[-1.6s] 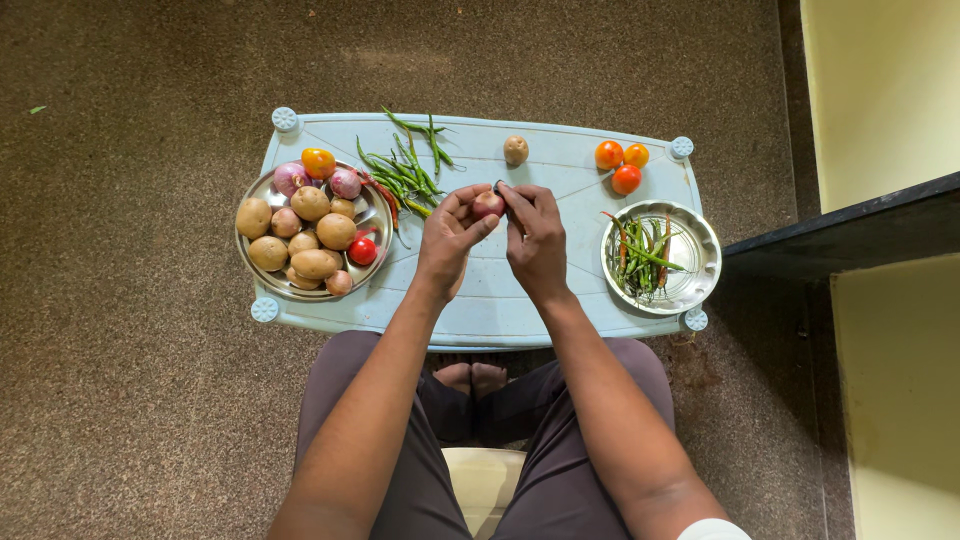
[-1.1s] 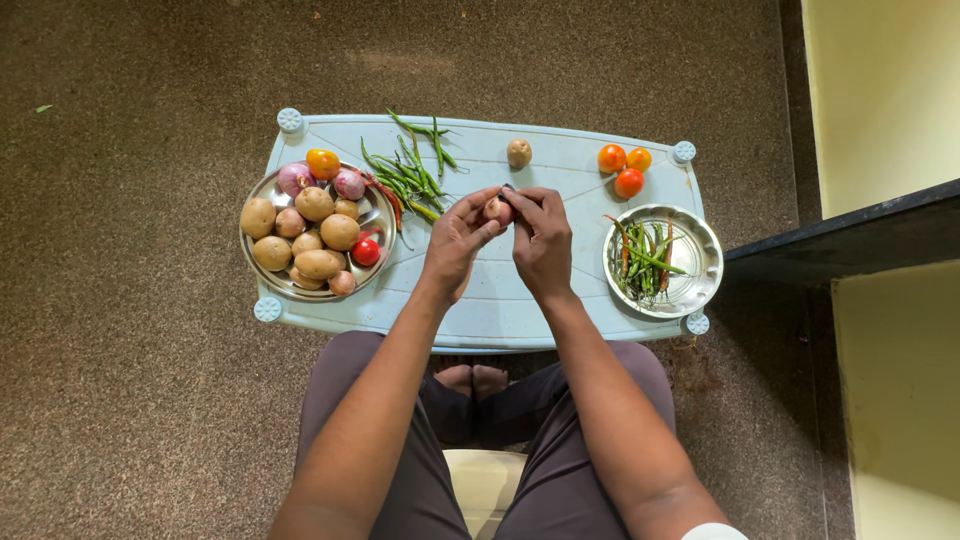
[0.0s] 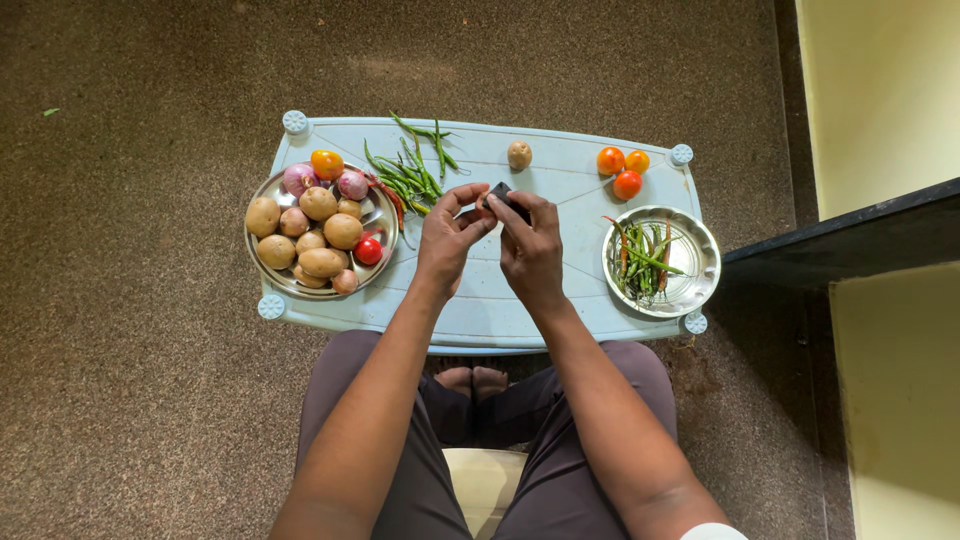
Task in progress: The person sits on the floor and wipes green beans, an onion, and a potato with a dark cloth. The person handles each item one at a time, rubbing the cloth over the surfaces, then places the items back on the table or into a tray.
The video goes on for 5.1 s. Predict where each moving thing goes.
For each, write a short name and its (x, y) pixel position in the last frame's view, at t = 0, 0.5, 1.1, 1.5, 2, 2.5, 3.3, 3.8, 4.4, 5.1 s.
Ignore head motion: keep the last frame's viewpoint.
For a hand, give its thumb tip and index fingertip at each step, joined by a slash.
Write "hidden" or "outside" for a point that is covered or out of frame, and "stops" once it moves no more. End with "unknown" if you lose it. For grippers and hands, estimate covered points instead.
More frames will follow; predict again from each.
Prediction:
small red onion: (486, 206) (486, 205) (480, 204) (490, 202) (497, 208) (473, 230) hidden hidden (472, 221) (483, 207)
dark folded cloth: (507, 199) (525, 210) (498, 199) (513, 208) (521, 208) (511, 208) (506, 218) (506, 216) (516, 211) (500, 209)
left hand: (494, 220)/(487, 188) (486, 207)/(489, 184) (485, 212)/(481, 188) (492, 215)/(488, 181) (494, 222)/(496, 190) (490, 214)/(489, 206) (492, 212)/(489, 213) (487, 207)/(482, 210) (467, 208)/(475, 196) (485, 216)/(485, 188)
right hand: (508, 224)/(493, 198) (537, 202)/(530, 188) (503, 225)/(488, 195) (515, 214)/(508, 187) (524, 212)/(510, 186) (513, 207)/(513, 187) (514, 204)/(512, 209) (507, 208)/(502, 208) (516, 213)/(517, 201) (510, 220)/(499, 192)

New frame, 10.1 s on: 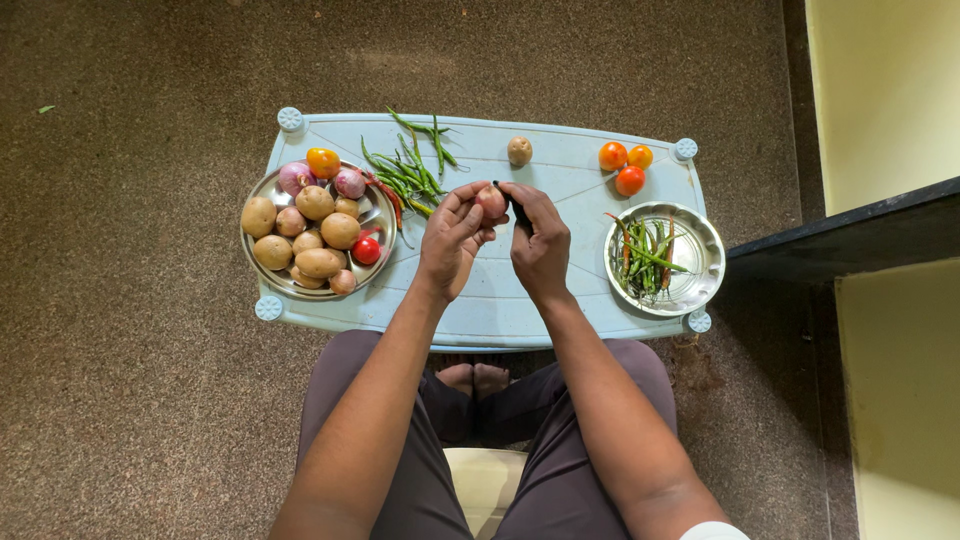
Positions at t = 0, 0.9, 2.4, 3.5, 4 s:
dark folded cloth: (516, 210) (494, 203) (505, 201) (490, 204) (509, 203)
right hand: (525, 215)/(505, 184) (514, 220)/(493, 194) (512, 216)/(503, 177) (504, 226)/(490, 189) (519, 219)/(504, 179)

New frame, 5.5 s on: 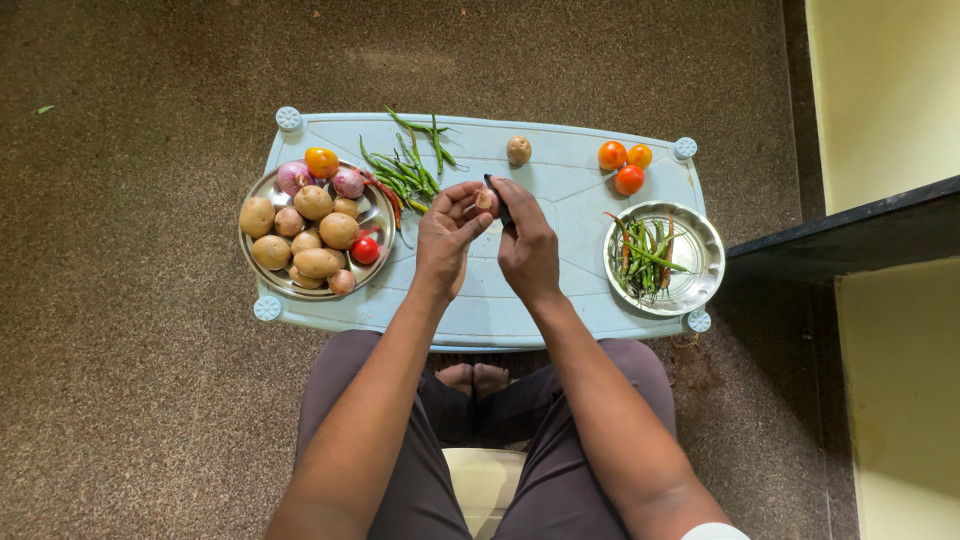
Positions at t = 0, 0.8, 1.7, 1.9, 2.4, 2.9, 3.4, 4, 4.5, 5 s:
small red onion: (487, 202) (488, 203) (487, 202) (477, 198) (489, 204) (477, 201) (487, 201) (481, 204) (472, 190) (480, 194)
left hand: (488, 217)/(479, 187) (488, 218)/(479, 186) (484, 216)/(480, 187) (483, 210)/(475, 184) (484, 214)/(483, 186) (486, 215)/(477, 183) (486, 214)/(484, 185) (491, 219)/(484, 187) (471, 200)/(469, 172) (477, 205)/(471, 177)

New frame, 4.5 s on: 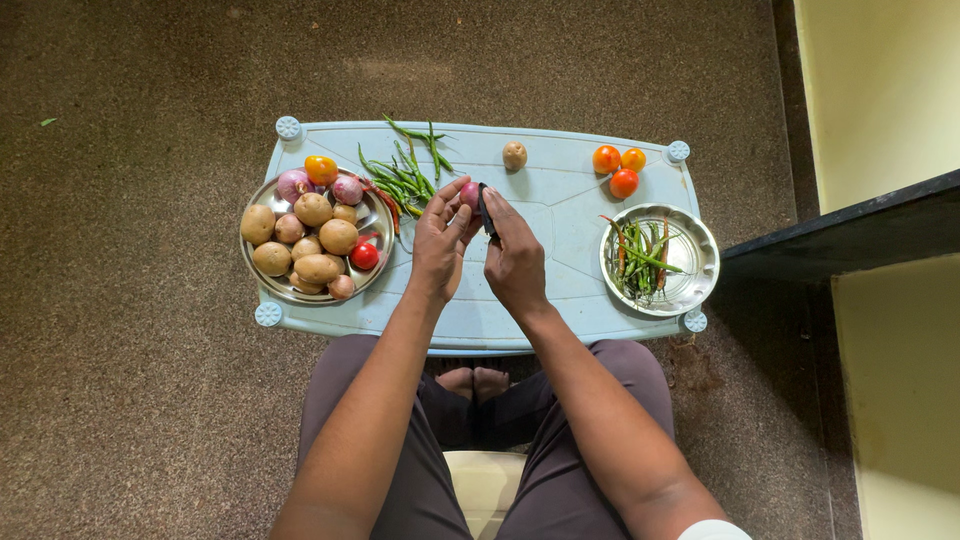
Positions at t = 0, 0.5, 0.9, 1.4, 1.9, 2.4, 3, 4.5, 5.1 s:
small red onion: (470, 195) (477, 199) (484, 204) (483, 204) (480, 202) (484, 206) (485, 208) (476, 205) (474, 203)
dark folded cloth: (486, 212) (495, 208) (495, 204) (491, 204) (495, 206) (493, 206) (491, 202) (480, 190) (492, 219)
left hand: (469, 205)/(466, 177) (474, 210)/(468, 183) (483, 218)/(480, 191) (484, 217)/(480, 194) (480, 211)/(476, 194) (490, 222)/(481, 193) (489, 225)/(480, 195) (481, 225)/(474, 197) (480, 224)/(465, 199)

